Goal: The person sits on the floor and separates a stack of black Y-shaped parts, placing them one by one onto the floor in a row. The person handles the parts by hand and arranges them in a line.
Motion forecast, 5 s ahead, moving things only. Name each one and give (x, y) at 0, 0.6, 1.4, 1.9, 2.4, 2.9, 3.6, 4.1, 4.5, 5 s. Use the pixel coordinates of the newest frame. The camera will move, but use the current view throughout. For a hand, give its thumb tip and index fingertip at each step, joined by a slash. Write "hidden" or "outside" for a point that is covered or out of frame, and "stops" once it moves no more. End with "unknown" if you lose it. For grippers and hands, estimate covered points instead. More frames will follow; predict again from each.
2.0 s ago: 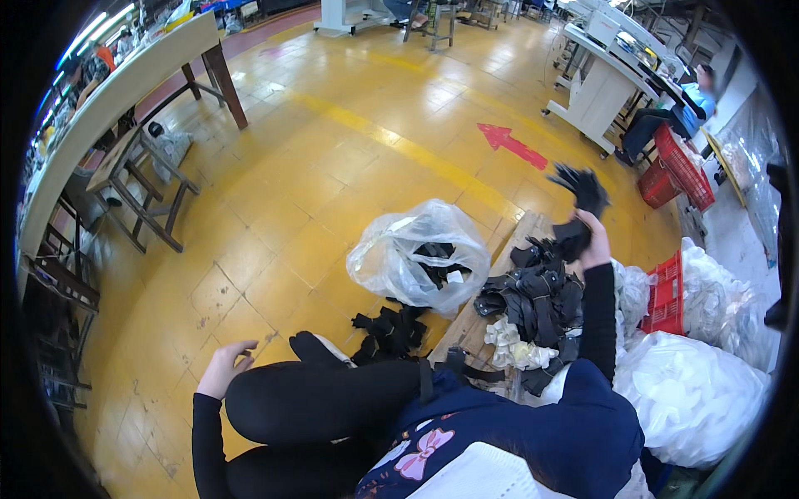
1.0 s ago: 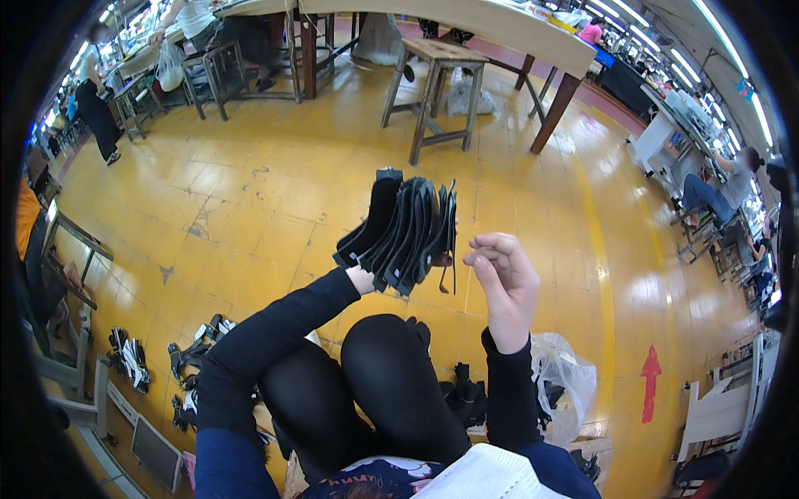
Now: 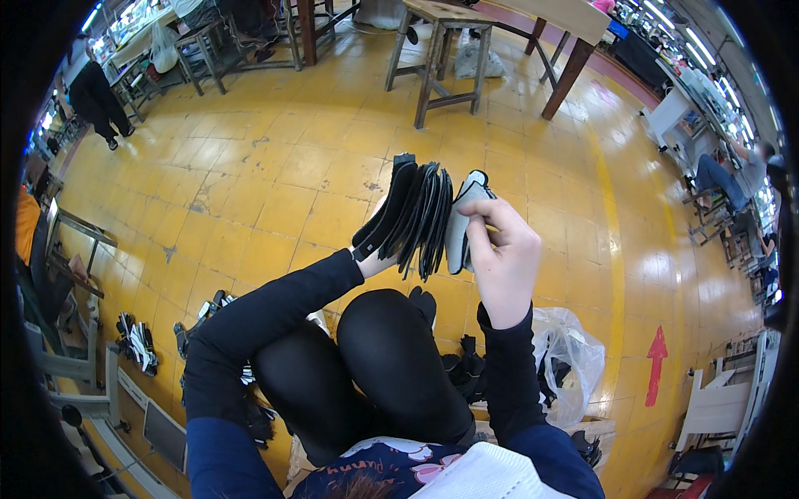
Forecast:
stack of black Y-shaped parts: (422, 218) (420, 215) (427, 206) (430, 212) (430, 214) (436, 213) (431, 216) (433, 216) (421, 210) (391, 217)
left hand: (421, 210)/(436, 199) (426, 216)/(437, 197) (425, 209)/(433, 199) (434, 214)/(432, 192) (431, 198)/(440, 193) (434, 215)/(442, 194) (432, 219)/(442, 195) (431, 208)/(434, 188) (423, 206)/(427, 190) (390, 235)/(395, 211)
right hand: (473, 216)/(474, 210) (465, 219)/(469, 206) (467, 225)/(465, 213) (447, 236)/(460, 219) (457, 235)/(463, 224) (469, 235)/(469, 232) (420, 251)/(445, 227) (438, 251)/(454, 227) (417, 241)/(438, 217) (411, 215)/(422, 187)

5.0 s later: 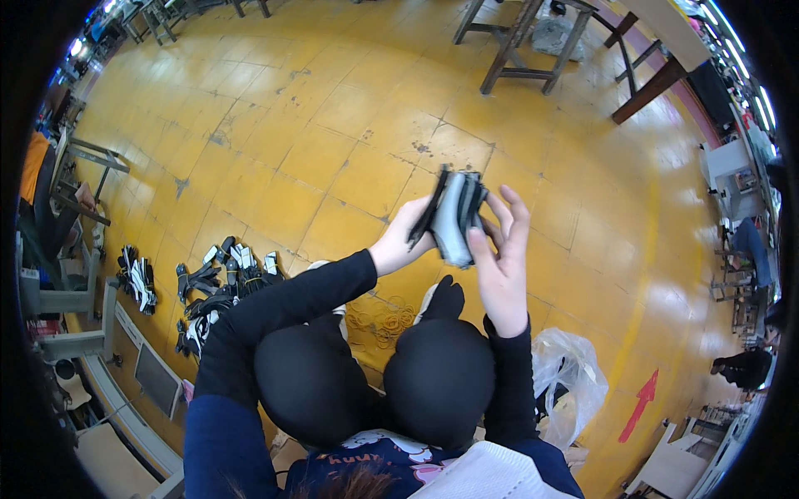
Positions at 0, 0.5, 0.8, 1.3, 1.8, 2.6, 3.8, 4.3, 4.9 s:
stack of black Y-shaped parts: (452, 216) (363, 248) (350, 246) (294, 238) (280, 229) (336, 243) (344, 252) (343, 251) (351, 258)
yellow rubber band: hidden (374, 258) (360, 271) (341, 281) hidden hidden hidden hidden hidden
black Y-shaped part: hidden hidden hidden hidden hidden hidden (366, 234) (466, 217) (454, 208)
left hand: (442, 231)/(455, 204) (366, 236)/(374, 226) (360, 243)/(365, 246) (269, 213)/(281, 210) (293, 218)/(283, 214) (346, 253)/(349, 239) (359, 257)/(362, 244) (359, 258)/(360, 244) (364, 257)/(365, 251)
right hand: (481, 231)/(501, 196) (394, 264)/(388, 255) (376, 275)/(373, 270) (376, 308)/(372, 303) (367, 295)/(363, 296) (395, 265)/(394, 258) (376, 256)/(380, 253) (471, 216)/(472, 216) (390, 255)/(393, 253)

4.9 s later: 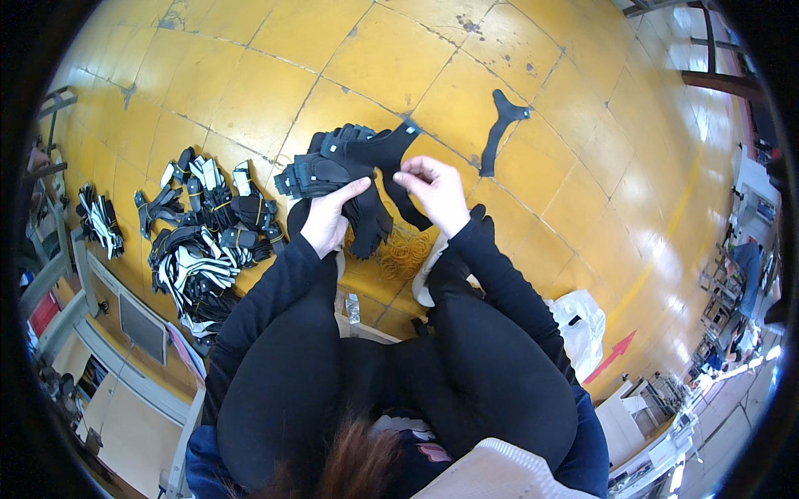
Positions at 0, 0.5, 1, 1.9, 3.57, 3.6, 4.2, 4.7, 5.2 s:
stack of black Y-shaped parts: (343, 181) (351, 177) (350, 177) (346, 182) (320, 180) (319, 177) (318, 165) (315, 166) (295, 167)
black Y-shaped part: (392, 162) (428, 95) stops
black Y-shaped part: hidden hidden (416, 160) (543, 166) (535, 160) stops
black Y-shaped part: hidden hidden hidden hidden (364, 170) (366, 169) (365, 91) stops
black Y-shaped part: hidden hidden hidden hidden hidden hidden hidden (343, 152) (367, 103)
left hand: (363, 182)/(363, 169) (366, 186)/(369, 165) (368, 192)/(372, 170) (365, 199)/(362, 172) (351, 179)/(353, 163) (348, 179)/(352, 164) (332, 167)/(326, 148) (334, 168)/(332, 152) (314, 172)/(303, 151)
right hand: (399, 177)/(403, 174) (444, 106)/(447, 99) (437, 153)/(439, 153) (550, 166)/(557, 159) (378, 179)/(376, 166) (377, 179)/(375, 168) (372, 140)/(367, 138) (356, 167)/(364, 166) (383, 110)/(381, 96)

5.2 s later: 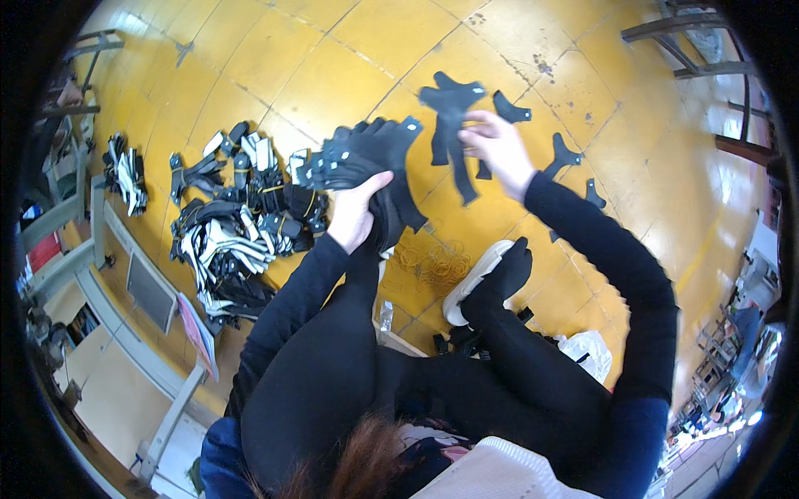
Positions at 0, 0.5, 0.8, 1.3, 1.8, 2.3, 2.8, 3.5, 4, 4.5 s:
stack of black Y-shaped parts: (368, 168) (323, 180) (325, 168) (287, 161) (326, 178) (361, 194) (391, 202) (410, 196) (409, 197) (417, 203)
black Y-shaped part: (453, 125) (382, 98) stops
black Y-shaped part: hidden hidden (359, 149) (330, 92) stops
black Y-shaped part: hidden hidden hidden hidden (343, 151) (487, 223) (546, 224) (552, 177) stops
left hand: (388, 179)/(379, 155) (334, 187)/(327, 170) (343, 170)/(339, 156) (301, 164)/(303, 141) (346, 186)/(348, 167) (365, 202)/(375, 186) (393, 210)/(402, 201) (414, 213)/(418, 196) (420, 216)/(422, 195) (426, 218)/(431, 203)
right hand: (463, 134)/(461, 120) (384, 130)/(384, 126) (362, 169)/(369, 162) (344, 103)/(350, 93) (354, 167)/(354, 154) (511, 230)/(502, 221) (566, 223)/(565, 215) (561, 154)/(561, 146) (460, 218)/(461, 203) (471, 227)/(470, 220)

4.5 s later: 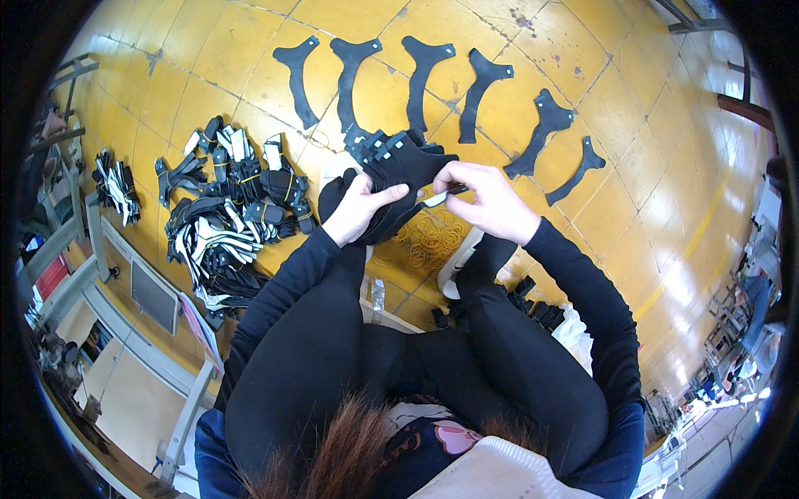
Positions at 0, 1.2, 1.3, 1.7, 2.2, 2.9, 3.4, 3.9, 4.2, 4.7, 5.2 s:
stack of black Y-shaped parts: (393, 175) (419, 194) (421, 186) (399, 166) (404, 179) (399, 174) (406, 173) (394, 171) (412, 181) (416, 177) (404, 174)
black Y-shaped part: hidden hidden hidden hidden hidden (437, 185) (436, 195) (601, 226) (592, 221) (600, 207) (600, 207)
left hand: (404, 190)/(410, 173) (421, 217)/(435, 189) (420, 207)/(432, 182) (407, 184)/(422, 168) (406, 183)/(423, 177) (415, 189)/(424, 179) (411, 176)/(421, 179) (394, 172)/(408, 176) (410, 190)/(426, 186) (417, 190)/(423, 179) (412, 183)/(423, 180)
right hand: (451, 196)/(449, 188) (455, 176)/(451, 159) (474, 162)/(474, 142) (456, 202)/(446, 192) (433, 205)/(436, 168) (449, 186)/(451, 176) (448, 206)/(436, 183) (614, 235)/(611, 226) (605, 215)/(608, 207) (552, 167)/(549, 156) (459, 203)/(461, 193)

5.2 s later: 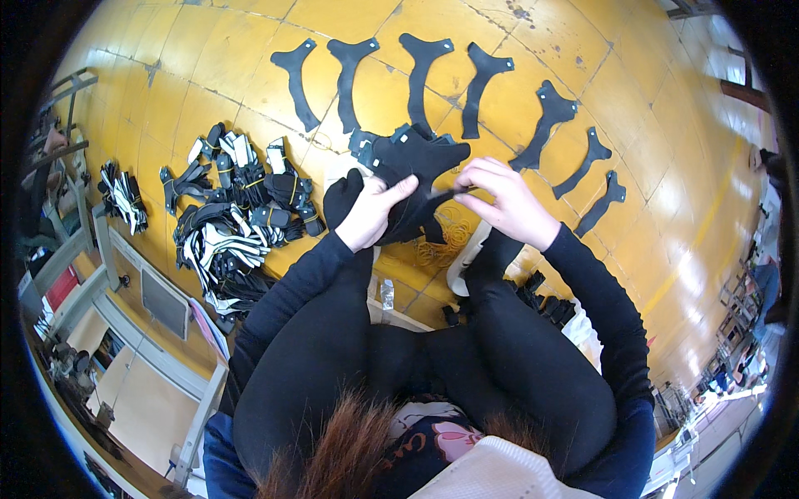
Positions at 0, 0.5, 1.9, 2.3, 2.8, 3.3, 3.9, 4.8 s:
stack of black Y-shaped parts: (406, 172) (407, 177) (398, 172) (388, 169) (402, 179) (401, 171) (383, 162) (399, 177)
black Y-shaped part: (439, 198) (452, 176) (464, 172) (525, 108) (461, 137) (469, 137) (543, 193) (596, 196)
black Y-shaped part: hidden hidden hidden hidden (424, 164) (429, 165) (501, 175) (617, 236)
left hand: (414, 181)/(426, 178) (416, 185)/(419, 175) (399, 171)/(405, 154) (400, 171)/(398, 156) (393, 169)/(399, 161) (398, 161)/(404, 150) (392, 164)/(396, 155) (396, 169)/(405, 166)
right hand: (462, 200)/(464, 190) (469, 190)/(472, 177) (494, 164)/(488, 147) (543, 128)/(531, 122) (463, 172)/(471, 161) (470, 167)/(479, 158) (530, 188)/(546, 187) (635, 235)/(632, 228)

